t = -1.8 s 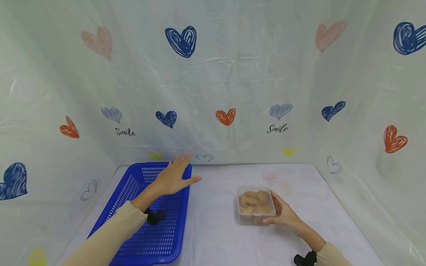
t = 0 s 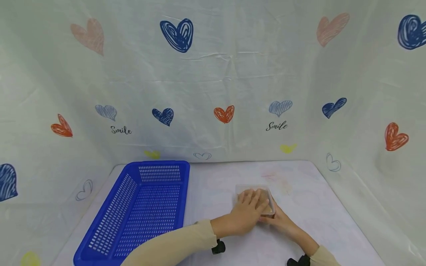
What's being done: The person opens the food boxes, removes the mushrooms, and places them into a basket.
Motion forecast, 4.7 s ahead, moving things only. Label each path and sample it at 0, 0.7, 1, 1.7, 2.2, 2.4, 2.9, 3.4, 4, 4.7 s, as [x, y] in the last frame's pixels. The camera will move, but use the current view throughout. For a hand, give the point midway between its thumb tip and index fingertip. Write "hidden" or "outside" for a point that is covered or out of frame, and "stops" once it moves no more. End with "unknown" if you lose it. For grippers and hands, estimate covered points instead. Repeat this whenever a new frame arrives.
clear plastic food box lid: [256, 199] [254, 199] [255, 198] [254, 198] [255, 195] [255, 192] [255, 181] [254, 174] [252, 173] [250, 173]
left hand: [263, 213] [264, 214] [265, 214] [265, 214] [264, 208] [264, 202] [256, 179] [244, 163] [238, 159] [233, 167]

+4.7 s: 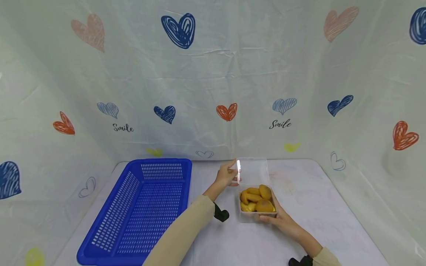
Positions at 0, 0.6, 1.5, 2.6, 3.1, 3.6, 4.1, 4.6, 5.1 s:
slender brown mushroom: [250, 197] [250, 197] [250, 197] [250, 197] [250, 197] [251, 197] [251, 196] [248, 189] [232, 179]
left hand: [235, 166] [234, 173] [237, 168] [248, 193] [248, 198] [248, 200] [248, 198] [243, 191] [226, 181]

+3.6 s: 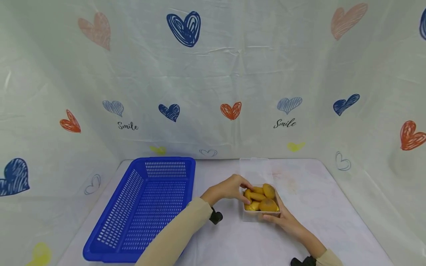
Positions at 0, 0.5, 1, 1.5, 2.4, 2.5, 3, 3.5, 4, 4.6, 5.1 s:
slender brown mushroom: [254, 196] [254, 195] [252, 188] [236, 178] [187, 172] [185, 173] [174, 178] [167, 183] [169, 193] stops
left hand: [252, 199] [252, 197] [247, 190] [230, 180] [182, 174] [179, 175] [167, 179] [161, 185] [160, 184] [168, 171] [188, 160]

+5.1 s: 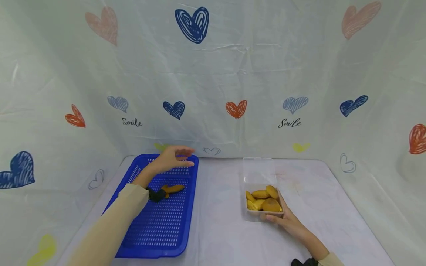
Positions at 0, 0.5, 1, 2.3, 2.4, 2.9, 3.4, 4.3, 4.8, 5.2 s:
thick-stemmed brown mushroom: [266, 193] [266, 193] [266, 193] [270, 192] [271, 192] [270, 192] [271, 188] [262, 175] [236, 170] [214, 167]
left hand: [191, 159] [219, 159] [249, 170] [278, 194] [278, 193] [278, 194] [279, 189] [267, 175] [241, 167] [218, 164]

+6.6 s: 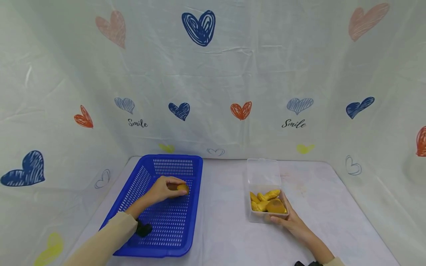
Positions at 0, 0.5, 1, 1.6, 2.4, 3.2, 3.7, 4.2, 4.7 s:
thick-stemmed brown mushroom: [180, 189] [181, 195] [179, 204] stops
left hand: [182, 190] [184, 196] [182, 197] [186, 186] [225, 171] [268, 193] [278, 206] stops

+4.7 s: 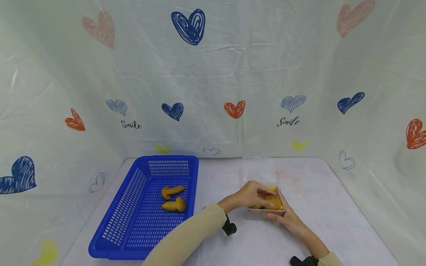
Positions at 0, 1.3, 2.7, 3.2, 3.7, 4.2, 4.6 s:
large-capped brown mushroom: [272, 202] [265, 185] [191, 174] [167, 183] [158, 187] [157, 189] [155, 189]
left hand: [274, 203] [266, 180] [188, 166] [164, 176] [154, 180] [154, 182] [152, 184]

